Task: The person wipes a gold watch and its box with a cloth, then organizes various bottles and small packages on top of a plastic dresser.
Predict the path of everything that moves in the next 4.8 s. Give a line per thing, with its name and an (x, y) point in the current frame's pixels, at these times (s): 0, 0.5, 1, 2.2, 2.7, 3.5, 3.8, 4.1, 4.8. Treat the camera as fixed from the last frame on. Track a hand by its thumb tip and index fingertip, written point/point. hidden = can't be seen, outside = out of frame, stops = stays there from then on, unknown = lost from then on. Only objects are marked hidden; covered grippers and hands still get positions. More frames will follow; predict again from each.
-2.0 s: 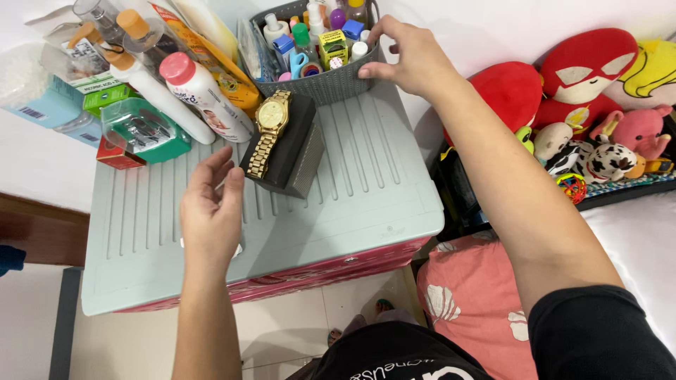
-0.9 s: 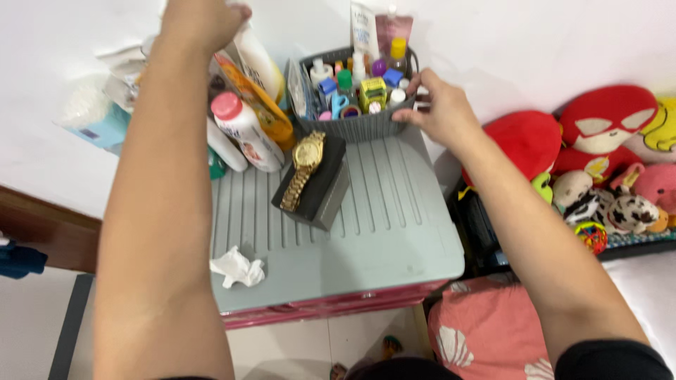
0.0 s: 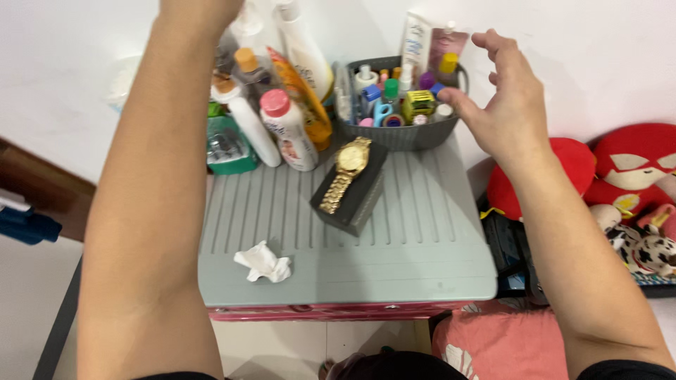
crumpled white wipe: (263, 263) (263, 263) (263, 263) (418, 266) (223, 270) (256, 282) (123, 269) (132, 294) (418, 267)
left hand: (262, 14)/(248, 3) outside (128, 125)/(118, 106) (139, 319)/(116, 308) (115, 315)/(119, 290) (86, 325)/(109, 289) (80, 326)/(111, 286) (75, 326)/(109, 282) (319, 275)/(275, 219)
right hand: (441, 94)/(479, 41) (326, 23)/(327, 6) (299, 12)/outside (425, 280)/(418, 266) (221, 297)/(211, 270) (270, 318)/(252, 288) (124, 302)/(121, 281) (147, 326)/(136, 306) (415, 293)/(406, 265)

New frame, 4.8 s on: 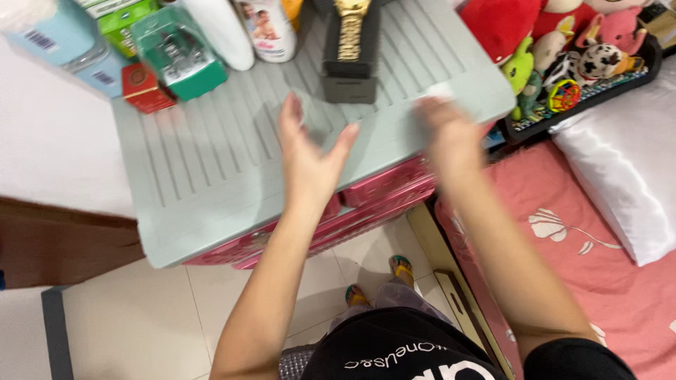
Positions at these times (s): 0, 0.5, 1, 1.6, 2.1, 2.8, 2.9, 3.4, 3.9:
dark gray watch box: (352, 55) (347, 53) (313, 90) (249, 155) (183, 193) (161, 208) (162, 204) (205, 171) (260, 136)
gold wristwatch: (352, 17) (345, 12) (309, 57) (229, 130) (153, 172) (122, 193) (126, 187) (177, 149) (242, 110)
crumpled white wipe: (436, 95) (462, 64) (443, 49) (341, 50) (287, 99) (235, 120) (246, 151) (383, 118) (362, 126)
left hand: (354, 127)/(287, 93) (382, 73)/(304, 54) (346, 119)/(267, 90) (283, 178)/(196, 170) (215, 214)/(127, 211) (189, 231)/(97, 226) (193, 229)/(104, 222) (229, 201)/(148, 177) (288, 168)/(213, 140)
right hand: (438, 126)/(423, 103) (465, 91)/(447, 79) (458, 74)/(430, 63) (355, 71)/(333, 67) (310, 111)/(291, 106) (249, 131)/(237, 126) (263, 157)/(254, 146) (415, 134)/(388, 120) (381, 152)/(362, 131)

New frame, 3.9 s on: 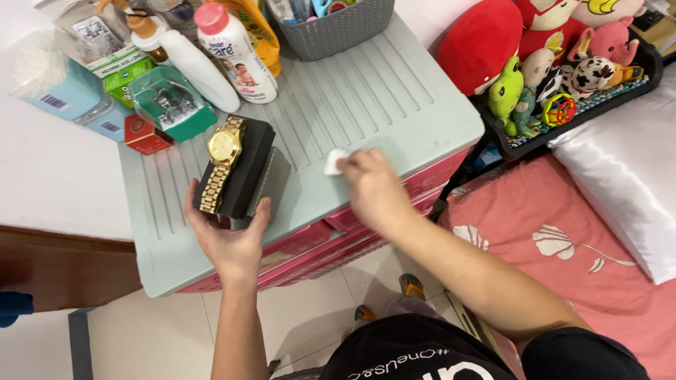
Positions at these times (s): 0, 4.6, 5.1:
dark gray watch box: (244, 172) (192, 252) (192, 252)
gold wristwatch: (223, 151) hidden (144, 276)
crumpled white wipe: (336, 161) hidden (144, 363)
left hand: (269, 202)/(198, 179) (257, 378)/(245, 367) outside/(127, 373)

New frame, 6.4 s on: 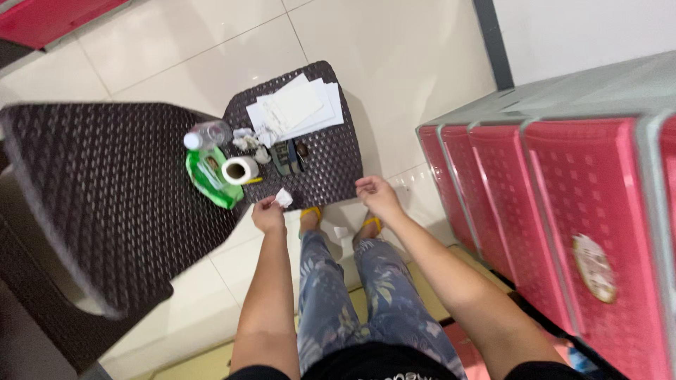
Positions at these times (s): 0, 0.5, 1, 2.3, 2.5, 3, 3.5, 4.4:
crumpled white wipe: (283, 197) (279, 178) stops
small dark brown bottle: (302, 149) (302, 149) hidden (418, 197) (482, 239) outside outside outside
left hand: (277, 200)/(274, 195) (288, 182)/(279, 183) (311, 181)/(309, 179) (339, 180)/(339, 178) (384, 188)/(385, 186) outside outside outside
right hand: (356, 189)/(355, 183) (317, 165)/(321, 161) (316, 153)/(320, 138) (414, 182)/(411, 176) (437, 197)/(426, 192) outside outside outside

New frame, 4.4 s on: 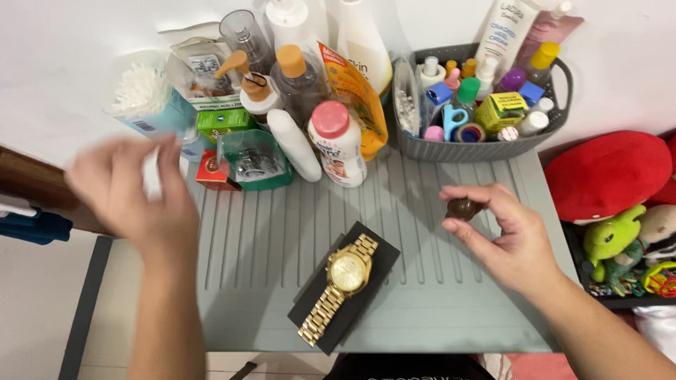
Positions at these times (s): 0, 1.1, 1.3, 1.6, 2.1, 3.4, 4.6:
small dark brown bottle: (463, 208) (450, 185) (360, 200) (214, 123) (238, 54) hidden hidden
left hand: (176, 151)/(173, 149) (169, 96)/(178, 72) (320, 236)/(321, 193) (217, 143)/(216, 117) (233, 62)/(230, 44) outside outside
right hand: (448, 230)/(448, 196) (442, 210)/(443, 169) (373, 217)/(377, 165) (324, 213)/(319, 162) (367, 238)/(361, 192) outside outside

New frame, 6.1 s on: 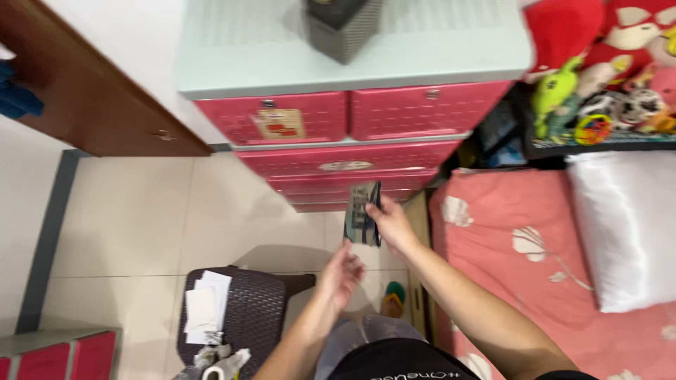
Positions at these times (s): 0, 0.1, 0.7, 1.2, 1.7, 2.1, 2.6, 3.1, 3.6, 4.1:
dark gray watch box: (343, 25) (343, 25) (371, 17) (362, 7) (378, 19) (339, 31) (323, 26) (318, 24) (322, 58) (329, 55)
gold wristwatch: outside outside outside outside outside (326, 1) outside outside (304, 31) (312, 32)
gray-green VIGAN pouch: (363, 213) (398, 198) (501, 138) (499, 103) (572, 35) (526, 33) (511, 31) (500, 34) (508, 5) outside
left hand: (346, 242)/(349, 248) (358, 220)/(353, 219) (393, 47)/outside (383, 34)/outside (402, 39)/outside (396, 42)/(323, 12) (382, 44)/outside (378, 42)/outside (385, 57)/(331, 13) (385, 40)/outside
right hand: (367, 206)/(362, 201) (395, 192)/(388, 188) (471, 144)/(460, 137) (473, 120)/(462, 114) (518, 70)/(501, 66) (488, 40)/(474, 39) (484, 35)/(472, 35) (473, 36)/(462, 39) (482, 19)/(466, 18) (472, 10)/(459, 13)

